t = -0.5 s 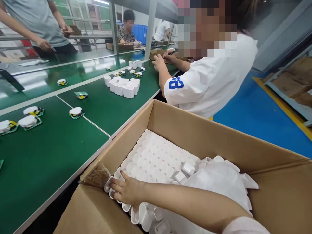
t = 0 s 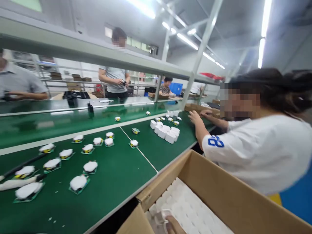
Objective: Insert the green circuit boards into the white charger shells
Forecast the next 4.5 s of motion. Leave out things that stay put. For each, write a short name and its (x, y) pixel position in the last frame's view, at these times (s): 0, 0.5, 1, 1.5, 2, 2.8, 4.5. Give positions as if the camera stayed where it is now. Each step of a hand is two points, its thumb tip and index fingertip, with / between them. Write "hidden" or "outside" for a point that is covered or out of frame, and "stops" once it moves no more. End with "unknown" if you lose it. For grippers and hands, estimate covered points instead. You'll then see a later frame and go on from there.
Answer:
row of white charger shells: (162, 221) (19, 201) outside outside stops
right hand: outside/(158, 223) (3, 230)/(19, 176) outside unknown

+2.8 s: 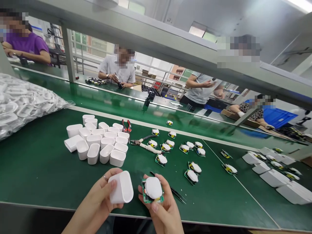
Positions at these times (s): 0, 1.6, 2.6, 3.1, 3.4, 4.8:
green circuit board with white pad: (153, 190) (136, 204) (142, 223) (139, 217) (136, 211) (134, 201)
white charger shell: hidden (129, 200) (132, 212) (131, 212) (130, 207) (128, 202)
right hand: (154, 201)/(155, 176) (138, 223)/(143, 189) unknown

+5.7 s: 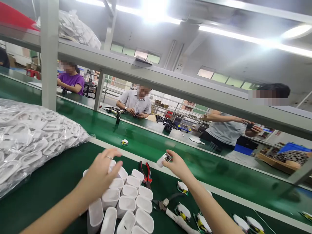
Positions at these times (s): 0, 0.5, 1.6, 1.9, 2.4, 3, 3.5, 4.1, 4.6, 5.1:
white charger shell: (164, 160) hidden (143, 187) stops
green circuit board with white pad: (124, 142) (124, 142) hidden hidden hidden outside outside outside outside outside
white charger shell: (86, 178) (86, 178) (87, 181) (98, 211) hidden outside outside outside hidden hidden
left hand: (120, 160)/(122, 156) (93, 146)/(94, 149) (90, 184)/(89, 176) (100, 222)/(101, 199) unknown
right hand: (162, 160)/(164, 151) (132, 137)/(133, 134) unknown

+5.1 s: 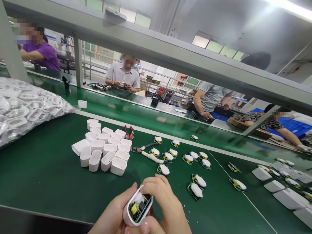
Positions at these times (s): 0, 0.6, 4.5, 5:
white charger shell: (137, 207) (136, 205) (92, 115) (92, 115)
white charger shell: (95, 161) (95, 161) (114, 198) (120, 208)
left hand: (136, 182)/(147, 209) (141, 180)/(144, 207) (104, 197)/(123, 194) (122, 221)/(125, 181)
right hand: (144, 226)/(141, 198) (152, 225)/(137, 205) unknown

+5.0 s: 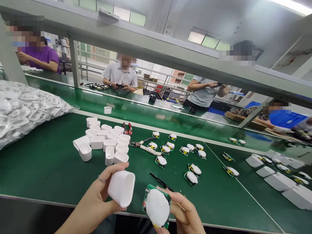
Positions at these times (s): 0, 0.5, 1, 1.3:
white charger shell: (121, 189) (124, 199) (125, 195) (126, 197)
left hand: (123, 201)/(125, 169) (128, 213)/(127, 182) (130, 211)/(128, 179) (133, 213)/(129, 179)

